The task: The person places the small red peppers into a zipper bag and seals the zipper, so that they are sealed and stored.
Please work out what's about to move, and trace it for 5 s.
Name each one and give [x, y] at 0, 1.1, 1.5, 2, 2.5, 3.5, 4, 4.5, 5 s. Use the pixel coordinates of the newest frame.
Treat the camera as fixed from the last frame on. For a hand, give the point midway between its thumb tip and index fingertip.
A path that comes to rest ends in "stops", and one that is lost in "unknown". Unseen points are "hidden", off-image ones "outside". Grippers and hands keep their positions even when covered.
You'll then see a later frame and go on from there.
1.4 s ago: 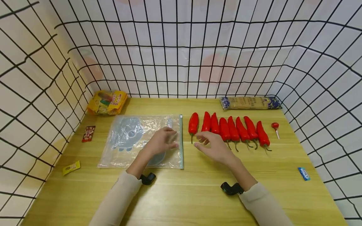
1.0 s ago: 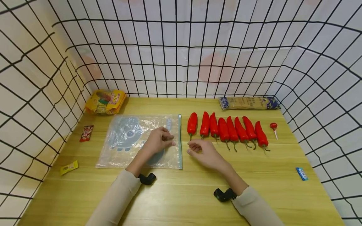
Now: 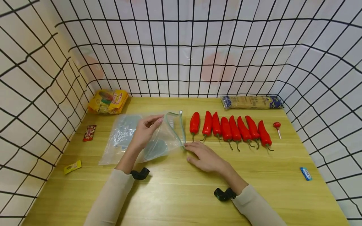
small red pepper: [195, 123] [195, 123] [194, 122] [194, 115] [187, 134] [170, 140] [166, 143] stops
left hand: [166, 119] [168, 125] [167, 124] [166, 123] [169, 124] [173, 127] [171, 125] stops
right hand: [188, 152] [199, 124] [195, 125] [200, 119] [198, 134] [190, 129] [190, 127] [209, 122] [204, 127]

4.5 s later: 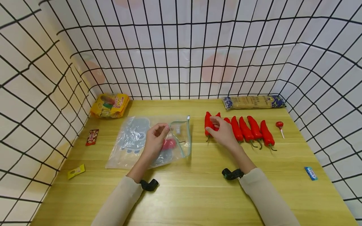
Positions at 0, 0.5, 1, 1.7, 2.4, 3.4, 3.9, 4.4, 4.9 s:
small red pepper: [209, 124] [203, 126] [202, 127] [187, 137] [180, 137] [171, 138] stops
small red pepper: [218, 118] [218, 118] [218, 118] [218, 118] [218, 118] [218, 118] [218, 118] [206, 128] [204, 131]
right hand: [210, 123] [205, 128] [209, 131] [198, 136] [196, 131] [188, 130] [209, 124] [208, 129] [212, 132]

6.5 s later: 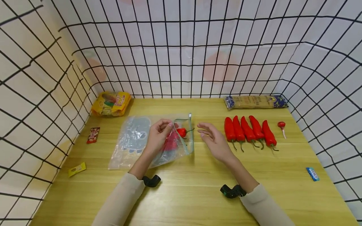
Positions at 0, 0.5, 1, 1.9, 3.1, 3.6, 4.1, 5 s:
small red pepper: [178, 132] [170, 134] hidden hidden hidden hidden hidden hidden
small red pepper: [230, 129] [230, 129] [230, 129] [218, 132] [186, 133] [178, 135] [177, 136] hidden
right hand: [201, 129] [189, 131] [211, 129] [221, 135] [194, 131] [190, 132] [201, 136] [198, 129]

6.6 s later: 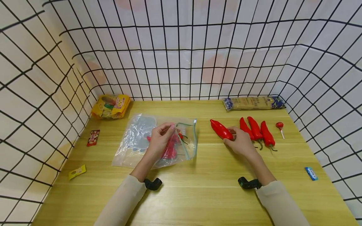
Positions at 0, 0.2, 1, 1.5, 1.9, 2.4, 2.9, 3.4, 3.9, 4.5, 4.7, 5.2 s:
small red pepper: [221, 130] [218, 128] [186, 138] [178, 139] [179, 139] [172, 139] hidden hidden hidden hidden hidden hidden
small red pepper: [245, 128] [245, 128] [245, 128] [245, 128] [245, 128] [245, 128] [245, 128] [247, 129] [240, 132] [228, 134] [222, 133] [201, 134]
right hand: [228, 134] [227, 133] [194, 139] [193, 136] [205, 136] [197, 136] [210, 135] [242, 126] [243, 132] [231, 135] [226, 135] [208, 136]

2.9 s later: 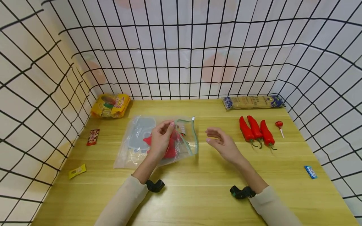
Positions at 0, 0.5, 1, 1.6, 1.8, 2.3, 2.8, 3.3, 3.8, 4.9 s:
small red pepper: [245, 129] [247, 127] [240, 131] [228, 133] [222, 131] [201, 133] [187, 133] [181, 134] [181, 136] hidden
right hand: [209, 134] [241, 125] [242, 131] [231, 134] [226, 134] [208, 135] [194, 133] [194, 132] [205, 133] [234, 124]

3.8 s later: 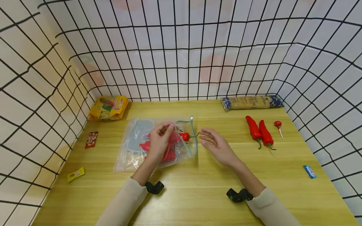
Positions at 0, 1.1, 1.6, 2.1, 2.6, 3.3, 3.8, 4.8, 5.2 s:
small red pepper: [253, 127] [253, 127] [252, 127] [248, 128] [223, 127] [183, 137] [175, 138] hidden hidden
right hand: [203, 134] [232, 125] [254, 123] [249, 131] [236, 127] [192, 133] [196, 132] [189, 131] [220, 130]

